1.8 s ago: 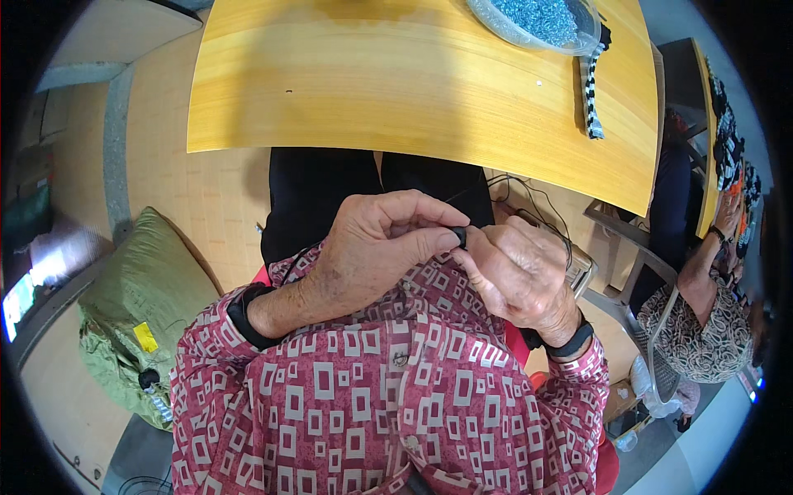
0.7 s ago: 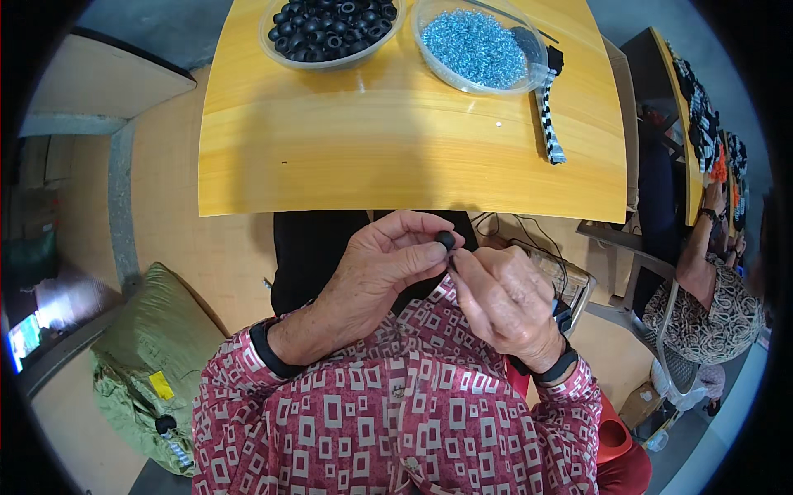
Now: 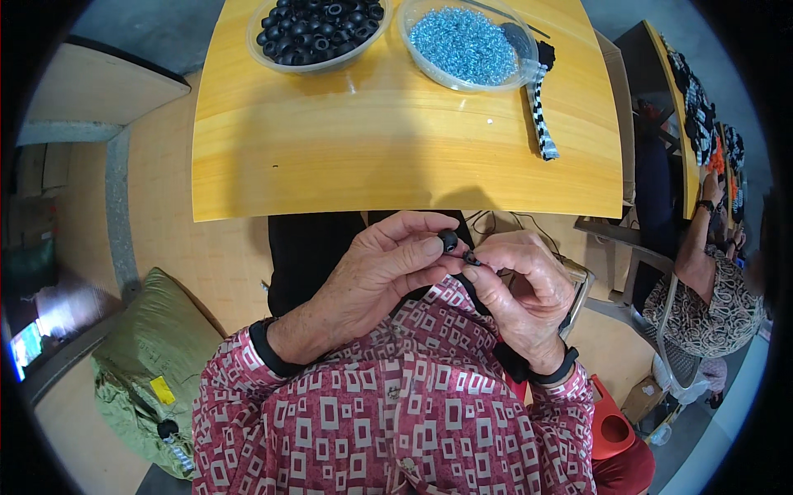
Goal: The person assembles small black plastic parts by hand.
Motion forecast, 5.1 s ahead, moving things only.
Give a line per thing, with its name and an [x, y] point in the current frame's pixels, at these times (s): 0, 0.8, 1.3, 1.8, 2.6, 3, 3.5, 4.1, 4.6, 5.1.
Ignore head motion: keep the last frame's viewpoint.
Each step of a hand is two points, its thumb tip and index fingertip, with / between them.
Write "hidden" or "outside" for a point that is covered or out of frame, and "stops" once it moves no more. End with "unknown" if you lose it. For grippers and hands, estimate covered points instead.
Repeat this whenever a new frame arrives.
large round black plastic bead: [447, 240] [452, 258] [448, 251] [446, 245] [452, 252] [448, 257] [446, 256] [441, 262] [441, 267] [440, 276]
small black plastic insert: [471, 259] [461, 267] [455, 261] [460, 255] [460, 260] [460, 263] [454, 263] [447, 270] [452, 272] [448, 280]
left hand: [428, 237]/[446, 219] [442, 269]/[447, 241] [439, 262]/[445, 234] [435, 247]/[445, 231] [440, 257]/[450, 236] [442, 267]/[449, 245] [440, 266]/[446, 244] [435, 272]/[443, 252] [432, 282]/[442, 258] [429, 285]/[441, 262]
right hand: [471, 271]/[481, 254] [465, 275]/[471, 262] [462, 273]/[467, 260] [466, 270]/[470, 252] [466, 273]/[471, 259] [461, 274]/[468, 258] [461, 274]/[463, 258] [456, 278]/[458, 266] [449, 287]/[455, 271] [443, 290]/[450, 282]

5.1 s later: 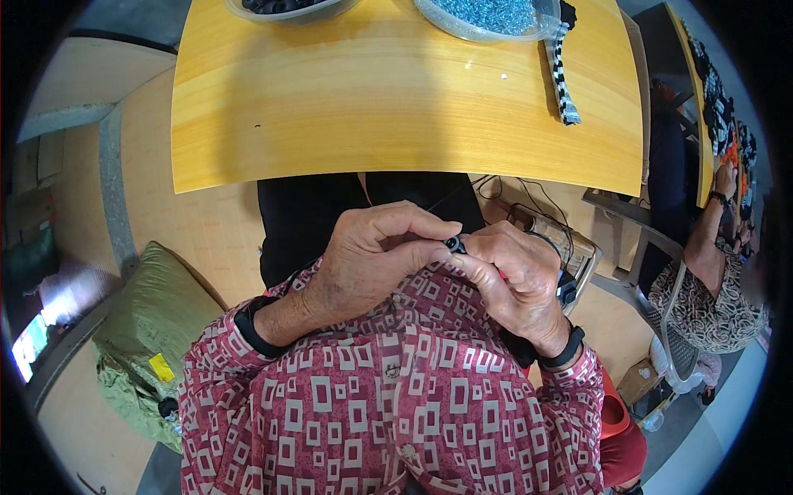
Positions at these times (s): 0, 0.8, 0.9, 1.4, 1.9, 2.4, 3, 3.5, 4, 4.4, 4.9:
large round black plastic bead: [454, 245] [454, 256] [453, 256] [454, 264] [451, 282] [454, 275] [456, 253] [450, 247] [445, 246] [449, 251] [445, 271]
small black plastic insert: [462, 250] [463, 263] [464, 263] hidden hidden hidden [465, 262] [458, 254] [454, 255] [461, 254] [457, 269]
left hand: [441, 254]/[454, 229] [437, 266]/[453, 239] [439, 267]/[454, 240] [440, 276]/[456, 251] [444, 285]/[442, 192] [446, 274]/[458, 217] [441, 268]/[455, 235] [437, 257]/[449, 231] [432, 259]/[445, 233] [436, 265]/[450, 236] [431, 281]/[447, 259]
right hand: [456, 260]/[464, 252] [456, 272]/[472, 254] [455, 275]/[470, 256] [449, 287]/[463, 267] [444, 304]/[453, 264] [440, 293]/[459, 263] [456, 272]/[471, 257] [457, 265]/[469, 249] [458, 265]/[464, 246] [453, 272]/[468, 254] [447, 292]/[462, 262]

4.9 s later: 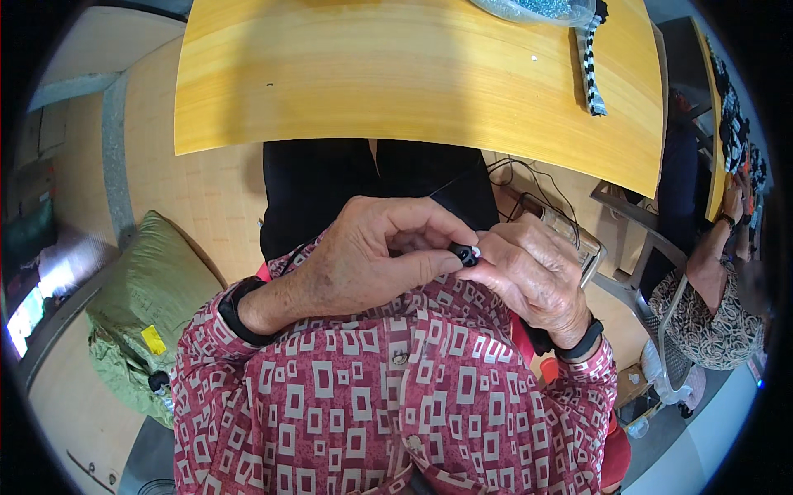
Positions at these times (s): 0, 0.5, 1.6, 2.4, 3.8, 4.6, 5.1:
large round black plastic bead: [463, 255] [459, 250] [471, 256] [478, 215] [432, 134] [419, 137] [434, 152]
small black plastic insert: [476, 254] hidden [482, 267] [489, 227] hidden hidden hidden
left hand: [448, 264]/[467, 242] [443, 258]/[461, 232] [466, 238]/[474, 168] [469, 220]/[485, 197] [410, 130]/[436, 114] [401, 131]/[423, 120] [414, 148]/[438, 136]
right hand: [462, 277]/[482, 247] [463, 274]/[482, 241] [458, 257]/[483, 240] [480, 228]/[499, 219] outside outside outside

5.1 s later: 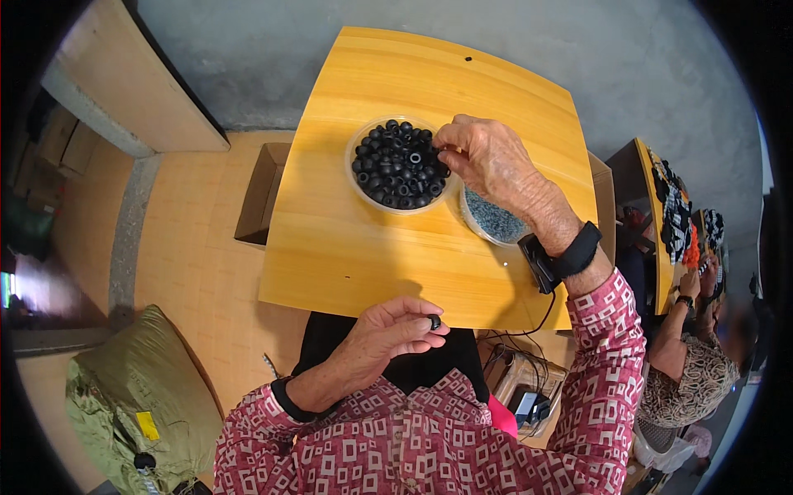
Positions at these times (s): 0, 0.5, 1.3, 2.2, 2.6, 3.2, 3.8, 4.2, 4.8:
large round black plastic bead: [434, 322] [442, 324] hidden [445, 327] [445, 329] [438, 318] [460, 301] [479, 319] [482, 325]
small black plastic insert: hidden hidden hidden hidden hidden [426, 176] [482, 304] [497, 326] [505, 335]
right hand: [448, 158]/[442, 146] [427, 166]/[420, 156] [439, 144]/[431, 133] [433, 174]/[422, 170] [427, 178]/[422, 172] [433, 188]/[431, 175] [484, 317]/[488, 302] [496, 336]/[501, 320] [504, 346]/[511, 331]

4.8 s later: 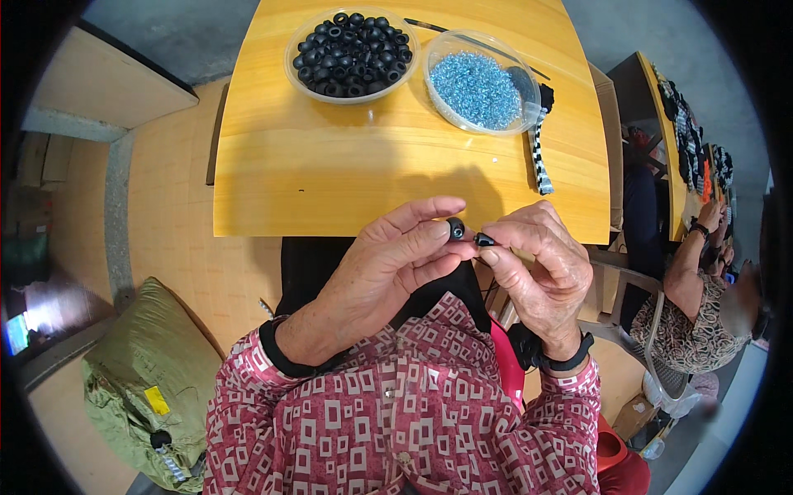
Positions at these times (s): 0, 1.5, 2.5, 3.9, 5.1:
large round black plastic bead: [455, 229] [458, 243] [460, 248] [449, 247] [461, 252]
small black plastic insert: [484, 240] [482, 243] [475, 255] [458, 250] [483, 262]
left hand: [435, 226]/[455, 209] [443, 244]/[454, 225] [439, 248]/[454, 233] [435, 249]/[442, 235] [443, 247]/[455, 236]
right hand: [485, 255]/[492, 234] [478, 255]/[486, 238] [471, 266]/[481, 244] [471, 265]/[473, 243] [482, 269]/[490, 255]

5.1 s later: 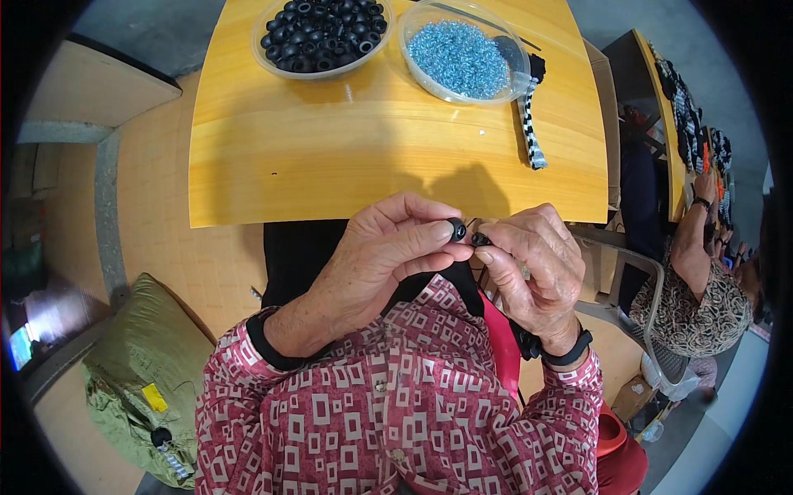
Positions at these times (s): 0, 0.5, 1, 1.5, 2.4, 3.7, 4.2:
large round black plastic bead: [456, 230] [454, 234] [446, 229] [443, 228] [441, 238] [432, 244] [434, 257]
small black plastic insert: [481, 240] [463, 238] [458, 236] [453, 234] hidden [440, 249] [441, 260]
left hand: [436, 224]/[449, 213] [438, 233]/[446, 216] [436, 236]/[440, 215] [434, 235]/[436, 214] [433, 244]/[437, 224] [422, 246]/[427, 231] [425, 260]/[430, 245]
right hand: [480, 248]/[488, 232] [472, 254]/[479, 233] [469, 249]/[468, 226] [453, 245]/[461, 231] [458, 250]/[462, 232] [436, 260]/[448, 248] [439, 278]/[450, 268]

